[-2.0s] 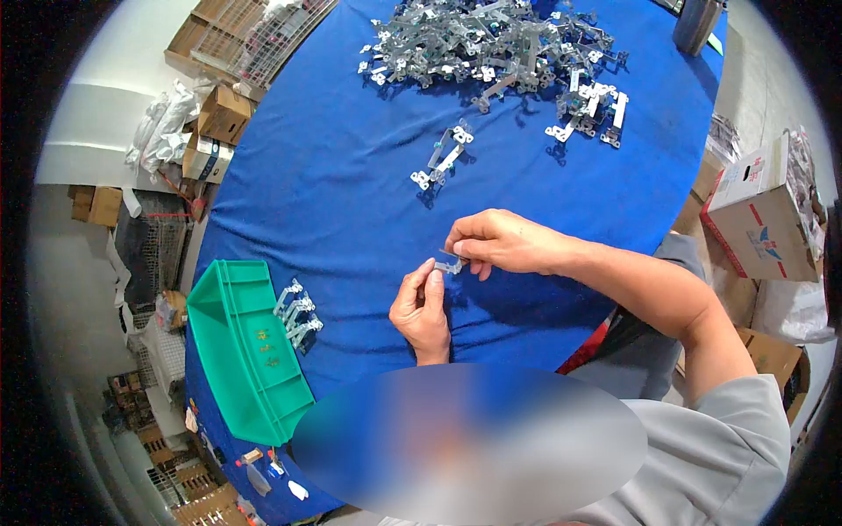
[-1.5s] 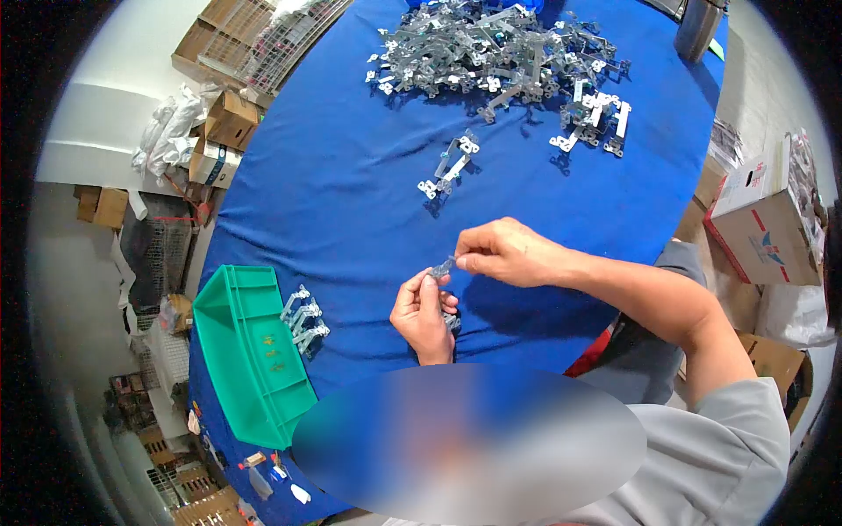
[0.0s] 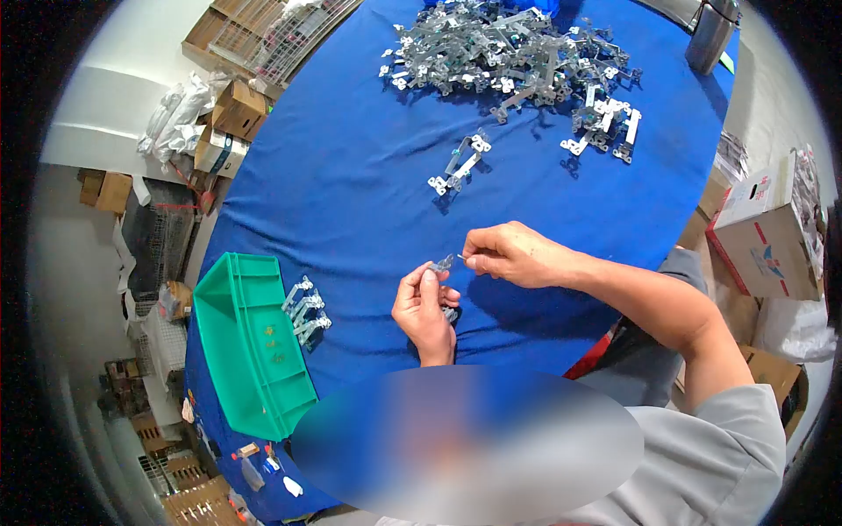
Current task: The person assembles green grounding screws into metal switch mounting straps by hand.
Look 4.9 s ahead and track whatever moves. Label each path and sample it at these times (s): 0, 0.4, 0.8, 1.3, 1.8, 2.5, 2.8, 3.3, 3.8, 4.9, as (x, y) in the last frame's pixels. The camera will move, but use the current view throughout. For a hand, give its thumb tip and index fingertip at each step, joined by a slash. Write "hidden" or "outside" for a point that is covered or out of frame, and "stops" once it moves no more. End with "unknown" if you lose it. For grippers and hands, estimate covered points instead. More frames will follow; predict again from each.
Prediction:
bent silver metal mounting strap: (443, 276) (443, 271) (444, 271) (458, 275) (434, 273) (431, 277) (431, 279) (433, 282) (422, 278) (430, 286)
left hand: (428, 271)/(431, 264) (434, 272)/(435, 263) (439, 273)/(437, 264) (455, 275)/(453, 268) (435, 272)/(439, 268) (439, 271)/(441, 268) (443, 273)/(442, 269) (448, 272)/(445, 269) (434, 272)/(432, 269) (447, 274)/(444, 272)

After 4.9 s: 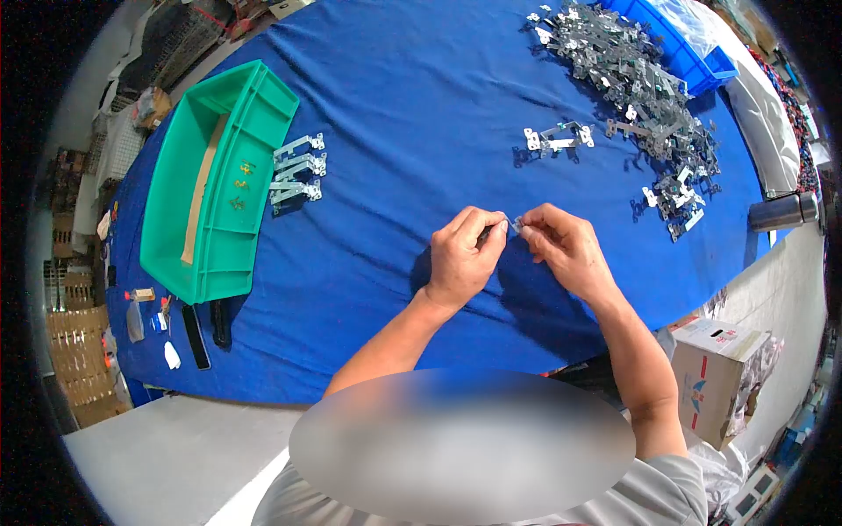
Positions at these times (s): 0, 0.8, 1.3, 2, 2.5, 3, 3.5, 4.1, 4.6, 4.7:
bent silver metal mounting strap: (509, 224) (502, 216) (509, 222) (347, 245) (304, 194) (301, 204) stops
bent silver metal mounting strap: hidden hidden hidden hidden hidden hidden hidden (562, 166) (562, 166) (517, 155)
thin metal pin: (518, 224) (522, 227) (516, 225) hidden hidden hidden hidden hidden (694, 164) (691, 165)
small bunch of metal mounting straps: (675, 200) (675, 200) (675, 200) (675, 200) (675, 200) (675, 200) (678, 197) (555, 136) stops
left hand: (502, 222)/(500, 219) (490, 214)/(490, 212) (503, 222)/(501, 219) (336, 237)/(342, 222) (300, 212)/(302, 189) (563, 165)/(571, 134) (689, 226)/(708, 209) (553, 147)/(567, 114) (492, 138)/(506, 110) (496, 159)/(506, 139)
right hand: (526, 232)/(527, 225) (527, 232)/(527, 236) (524, 233)/(527, 231) (529, 237)/(533, 232) (525, 247)/(528, 240) (588, 228)/(596, 220) (669, 233)/(681, 232) (620, 233)/(633, 220) (697, 171)/(686, 170) (694, 173)/(683, 171)

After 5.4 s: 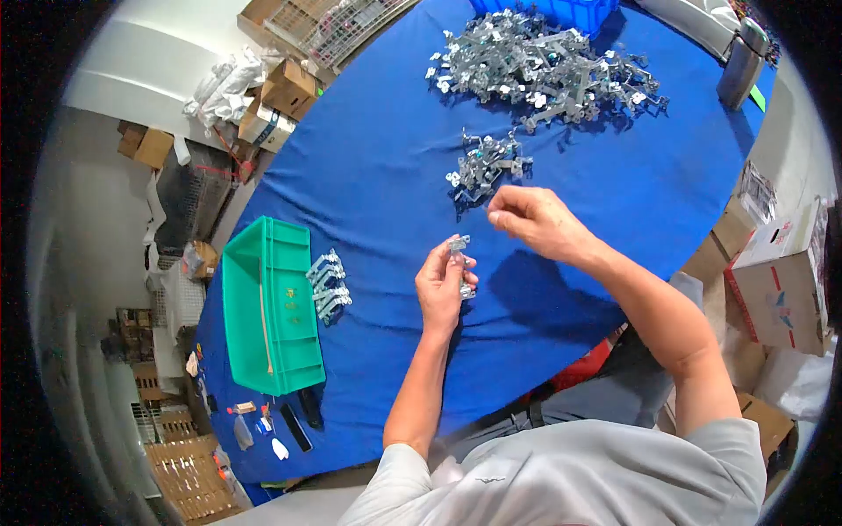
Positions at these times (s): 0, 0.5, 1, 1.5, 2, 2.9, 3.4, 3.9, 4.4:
bent silver metal mounting strap: (462, 263) (466, 265) (467, 262) (474, 253) (479, 252) (474, 249) (463, 250) (467, 246) (484, 252)
thin metal pin: (488, 210) (474, 245) (475, 247) (483, 249) (488, 228) (480, 247) (479, 234) (480, 248) (480, 243)
right hand: (491, 218)/(495, 218) (480, 250)/(485, 249) (480, 252)/(486, 250) (483, 251)/(484, 250) (482, 233)/(487, 238) (481, 247)/(483, 252) (481, 233)/(485, 240) (483, 252)/(489, 254) (480, 245)/(482, 250)

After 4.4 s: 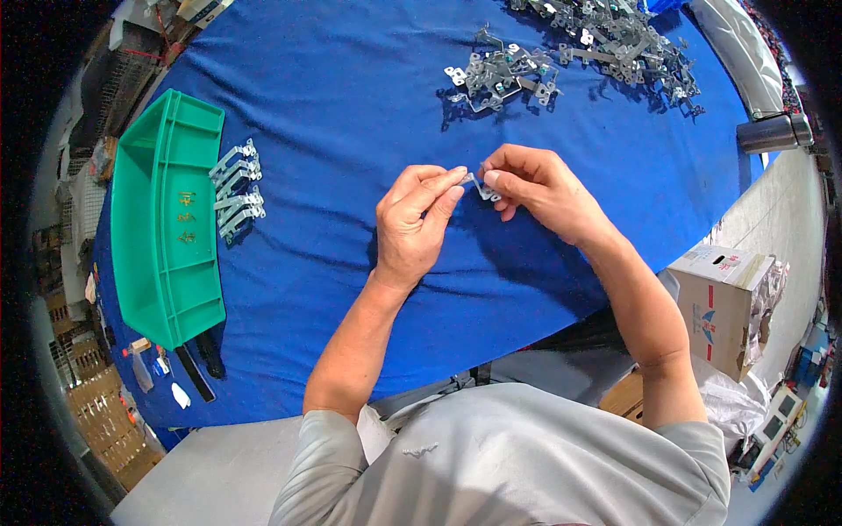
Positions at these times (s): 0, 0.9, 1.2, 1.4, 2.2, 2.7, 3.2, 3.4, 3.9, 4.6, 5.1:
bent silver metal mounting strap: (471, 180) (457, 168) (464, 172) (471, 178) (459, 169) (473, 176) (442, 166) (455, 164) (469, 177) (444, 164) (465, 174)
left hand: (456, 189)/(461, 171) (443, 178)/(445, 161) (451, 187)/(454, 167) (458, 190)/(461, 173) (444, 182)/(446, 164) (454, 189)/(463, 172) (431, 175)/(439, 167) (438, 179)/(440, 163) (457, 189)/(457, 169) (431, 173)/(439, 167) (452, 187)/(453, 169)

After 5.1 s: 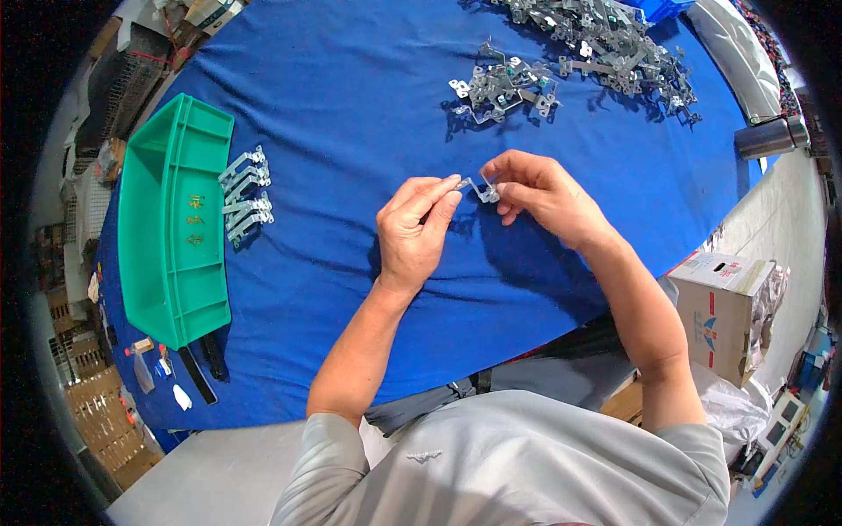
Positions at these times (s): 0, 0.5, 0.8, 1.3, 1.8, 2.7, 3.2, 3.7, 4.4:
bent silver metal mounting strap: (468, 183) (448, 174) (447, 174) (468, 183) (447, 174) (475, 188) (445, 176) (467, 180) (445, 175)
thin metal pin: (485, 179) (492, 162) (482, 181) (485, 176) (490, 169) (487, 177) stops
left hand: (455, 195)/(457, 178) (441, 185)/(448, 179) (438, 183)/(446, 178) (457, 196)/(458, 179) (439, 185)/(444, 178) (461, 199)/(463, 184) (438, 183)/(444, 178) (454, 194)/(454, 178) (437, 185)/(443, 177)
right hand: (493, 186)/(485, 184) (497, 169)/(496, 180) (489, 188)/(489, 196) (493, 180)/(486, 188) (497, 176)/(495, 185) (493, 179)/(487, 186) stops

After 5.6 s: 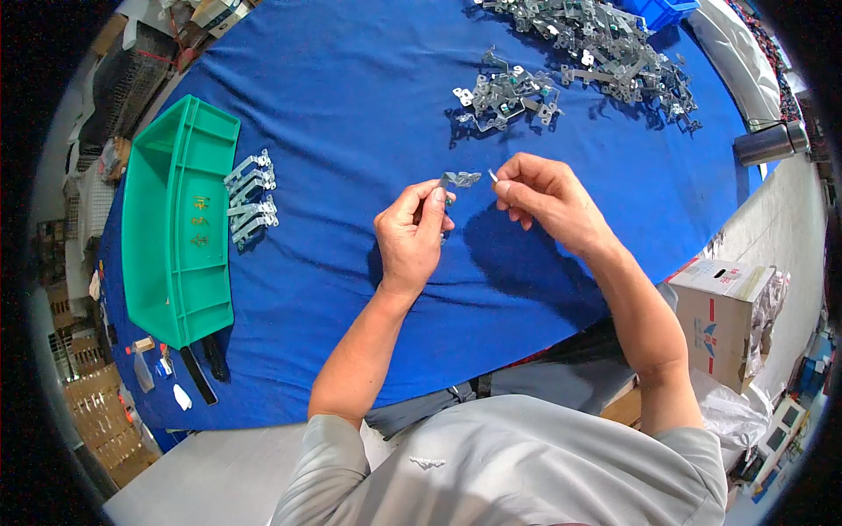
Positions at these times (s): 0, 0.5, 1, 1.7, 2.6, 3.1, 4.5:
bent silver metal mounting strap: (450, 181) (466, 183) (481, 196) (458, 180) (466, 184) (453, 178) (470, 189)
thin metal pin: (493, 176) (490, 187) (492, 182) (484, 191) stops
left hand: (440, 191)/(447, 185) (451, 197)/(453, 183) (464, 208)/(467, 195) (446, 193)/(449, 182) (454, 199)/(455, 185) (443, 192)/(445, 180) (459, 204)/(458, 190)

